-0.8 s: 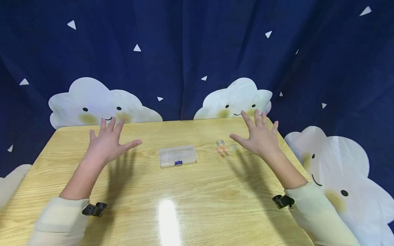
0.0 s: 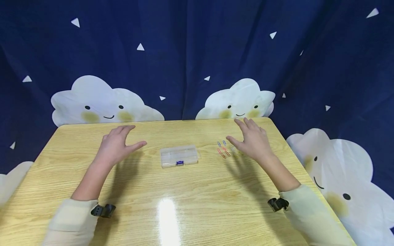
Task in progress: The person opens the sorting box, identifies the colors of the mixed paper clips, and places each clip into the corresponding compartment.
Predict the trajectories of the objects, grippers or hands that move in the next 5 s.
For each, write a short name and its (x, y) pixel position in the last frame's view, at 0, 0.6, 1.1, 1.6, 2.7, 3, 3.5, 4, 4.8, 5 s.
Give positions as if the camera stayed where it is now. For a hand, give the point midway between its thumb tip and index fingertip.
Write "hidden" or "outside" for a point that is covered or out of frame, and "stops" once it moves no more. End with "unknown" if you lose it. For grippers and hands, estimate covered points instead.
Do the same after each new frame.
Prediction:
left hand: (141, 134) (149, 141) (155, 147) (160, 150) (169, 155) stops
right hand: (233, 128) (226, 136) (217, 144) (210, 149) (192, 159) (187, 162) (184, 163) stops

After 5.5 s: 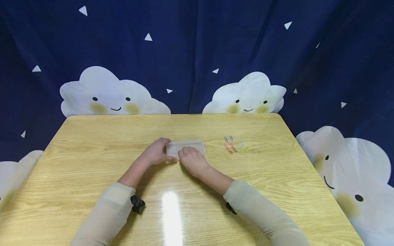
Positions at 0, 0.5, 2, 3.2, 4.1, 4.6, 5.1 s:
right hand: (187, 158) (187, 161) (200, 154) (200, 153) (201, 152) (200, 150) (201, 147)

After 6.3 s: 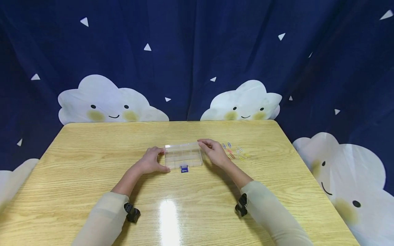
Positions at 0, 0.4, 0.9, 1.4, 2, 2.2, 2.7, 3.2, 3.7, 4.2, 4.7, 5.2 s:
right hand: (200, 141) (200, 138) (199, 136) (200, 136) (200, 139) (200, 140) (200, 140) (209, 139) (222, 139) (238, 144) (246, 152) (247, 155)

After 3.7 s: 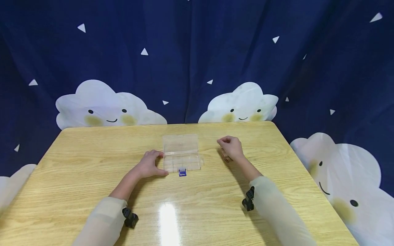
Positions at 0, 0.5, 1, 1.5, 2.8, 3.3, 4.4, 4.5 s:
yellow paper clip: (243, 157) (243, 157) (243, 157) (244, 157) (239, 154) (234, 155) (217, 155) (215, 155)
right hand: (220, 141) (236, 146) (244, 153) (245, 156) (240, 155) (236, 155) (220, 156) (218, 155)

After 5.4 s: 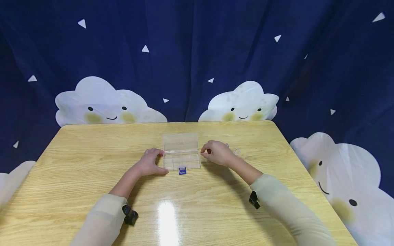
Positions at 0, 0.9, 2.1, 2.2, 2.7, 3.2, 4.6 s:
yellow paper clip: (201, 154) (183, 158) (167, 163) stops
right hand: (203, 154) (186, 158) (170, 162) (171, 161) (186, 155) (205, 151) (242, 159)

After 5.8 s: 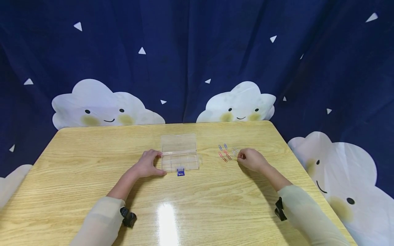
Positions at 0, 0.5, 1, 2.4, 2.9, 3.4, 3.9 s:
yellow paper clip: (238, 159) (234, 159) (226, 158) (203, 156) (193, 157) (184, 158) (175, 161)
right hand: (240, 160) (236, 157) (229, 157) (206, 155) (197, 156) (187, 158) (179, 160)

